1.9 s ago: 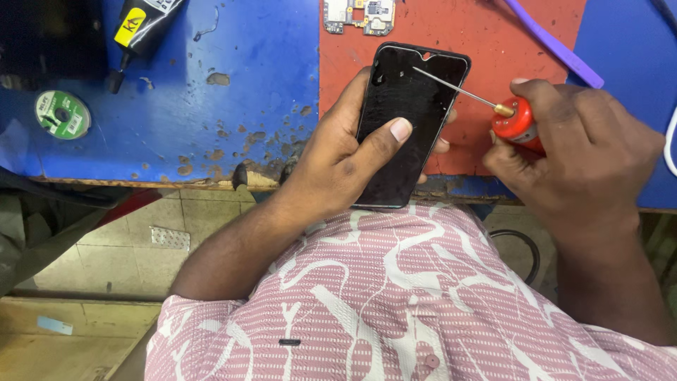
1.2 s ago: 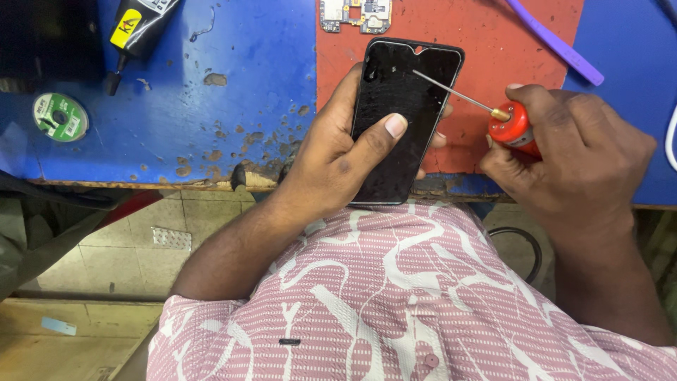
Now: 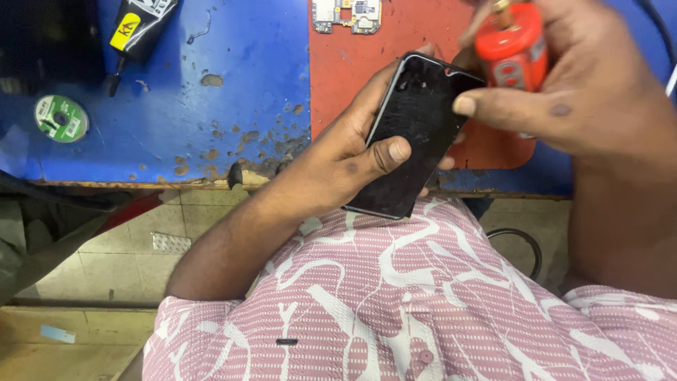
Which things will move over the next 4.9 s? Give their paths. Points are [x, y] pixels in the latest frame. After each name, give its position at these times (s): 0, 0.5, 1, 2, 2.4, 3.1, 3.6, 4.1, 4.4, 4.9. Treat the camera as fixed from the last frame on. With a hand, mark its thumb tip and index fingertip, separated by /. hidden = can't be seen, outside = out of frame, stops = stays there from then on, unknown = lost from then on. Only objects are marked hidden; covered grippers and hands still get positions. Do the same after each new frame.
black phone screen: [413, 135] [454, 55] [418, 72] [325, 90] [346, 113] [352, 113] [359, 115] [359, 119] [362, 120] [365, 121]
red rotary glue remover with metal rod: [514, 58] [579, 65] [533, 117] [490, 146] [514, 116] [494, 110] [491, 118] [481, 124] [481, 126] [472, 136]
left hand: [411, 145]/[417, 64] [339, 125]/[345, 58] [346, 80]/[340, 56] [309, 65]/[309, 4] [333, 69]/[350, 29] [351, 73]/[361, 55] [357, 73]/[367, 58] [360, 78]/[369, 60] [363, 80]/[374, 61] [369, 80]/[379, 61]
right hand: [465, 105]/[481, 51] [551, 56]/[584, 19] [495, 105]/[541, 73] [456, 140]/[492, 98] [488, 124]/[506, 88] [499, 115]/[493, 82] [490, 120]/[485, 87] [474, 125]/[474, 96] [471, 127]/[476, 98] [456, 133]/[463, 103]

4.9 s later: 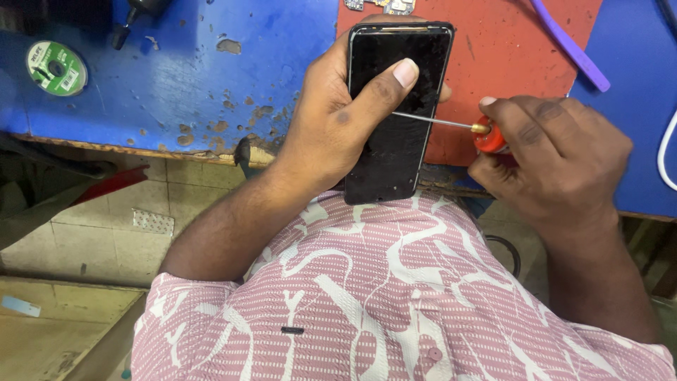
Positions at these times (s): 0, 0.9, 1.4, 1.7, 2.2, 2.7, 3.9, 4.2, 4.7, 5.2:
left hand: [407, 69]/[415, 52] [408, 72]/[419, 53] [408, 70]/[419, 49] [411, 72]/[420, 54] [412, 65]/[419, 54] [412, 68]/[427, 47] stops
right hand: [477, 134]/[492, 104] [484, 134]/[500, 103] [484, 134]/[498, 107] [479, 140]/[495, 107] [482, 133]/[495, 106] [484, 138]/[495, 106] [470, 139]/[492, 109] [474, 140]/[488, 109] [472, 141]/[492, 112] [462, 147]/[483, 109]

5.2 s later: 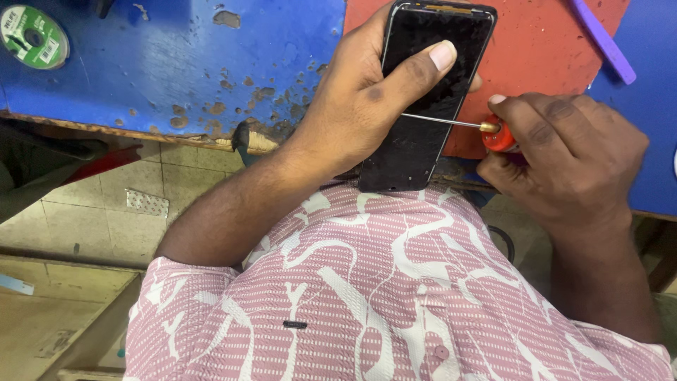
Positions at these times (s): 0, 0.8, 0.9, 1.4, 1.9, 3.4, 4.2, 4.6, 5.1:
red rotary glue remover with metal rod: [504, 137] [504, 137] [504, 137] [499, 137] [499, 142] [496, 146] stops
right hand: [478, 141]/[506, 102] [470, 151]/[509, 105] [471, 145]/[505, 101] [469, 152]/[503, 108] [478, 143]/[501, 106] [469, 151]/[497, 113] [470, 154]/[495, 115] [464, 159]/[498, 116] [463, 159]/[496, 117]

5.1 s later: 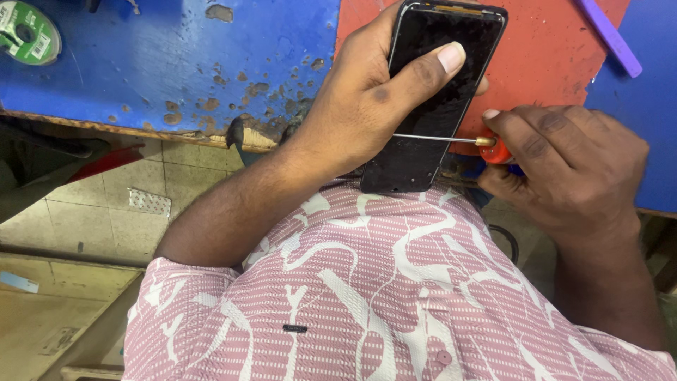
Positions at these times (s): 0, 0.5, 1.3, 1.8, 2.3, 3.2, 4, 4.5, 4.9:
left hand: [451, 55]/[466, 29] [451, 52]/[460, 31] [454, 52]/[460, 36] [451, 53]/[460, 32] [449, 52]/[458, 31] [453, 51]/[459, 41] [453, 51]/[462, 33] [453, 50]/[462, 40] [471, 39]/[476, 26]

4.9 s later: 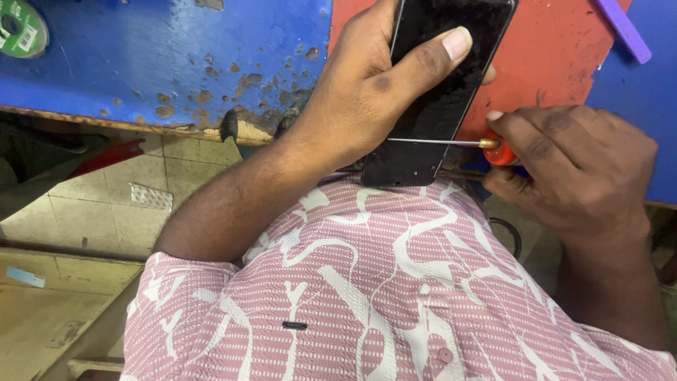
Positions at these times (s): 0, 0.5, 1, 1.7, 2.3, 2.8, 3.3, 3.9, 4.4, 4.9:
black phone screen: [433, 86] [428, 63] [427, 46] [425, 39] [463, 46] stops
red rotary glue remover with metal rod: [502, 151] [602, 141] [578, 136] [598, 137] [492, 217] [540, 198] [475, 228] [486, 231] [586, 144] [532, 155]
left hand: [474, 29]/[480, 15] outside/[463, 5] [436, 30]/outside [432, 14]/outside [380, 212]/[375, 196] [359, 167]/[370, 144] [387, 169]/[365, 166] [331, 157]/[313, 160] [256, 63]/[273, 47] [414, 115]/[428, 88]
right hand: [471, 156]/[500, 115] [584, 149]/[601, 102] [565, 138]/[574, 90] [571, 131]/[598, 84] [470, 238]/[473, 182] [507, 221]/[524, 152] [450, 258]/[444, 200] [472, 260]/[460, 205] [544, 149]/[581, 97] [496, 169]/[525, 106]

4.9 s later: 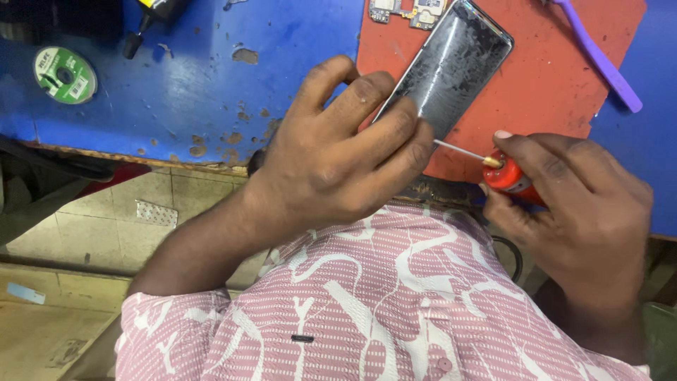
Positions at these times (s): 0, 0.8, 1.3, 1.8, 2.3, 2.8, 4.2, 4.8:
black phone screen: [442, 76] [442, 76] [442, 76] [462, 92] [456, 98] stops
red rotary glue remover with metal rod: [516, 180] [579, 159] [557, 143] [549, 143] [544, 148] [542, 150] [533, 149] [531, 149]
left hand: [405, 145]/[417, 122] [322, 72]/[274, 88] [424, 178]/[402, 110] [444, 189]/[418, 116] [443, 191]/[414, 119] [441, 189]/[415, 119] [439, 186]/[416, 118] [437, 185]/[416, 116]
right hand: [485, 192]/[507, 136] [553, 163]/[585, 127] [556, 171]/[566, 124] [542, 159]/[557, 115] [537, 162]/[551, 120] [533, 164]/[548, 122] [518, 159]/[536, 117] [519, 159]/[535, 117]

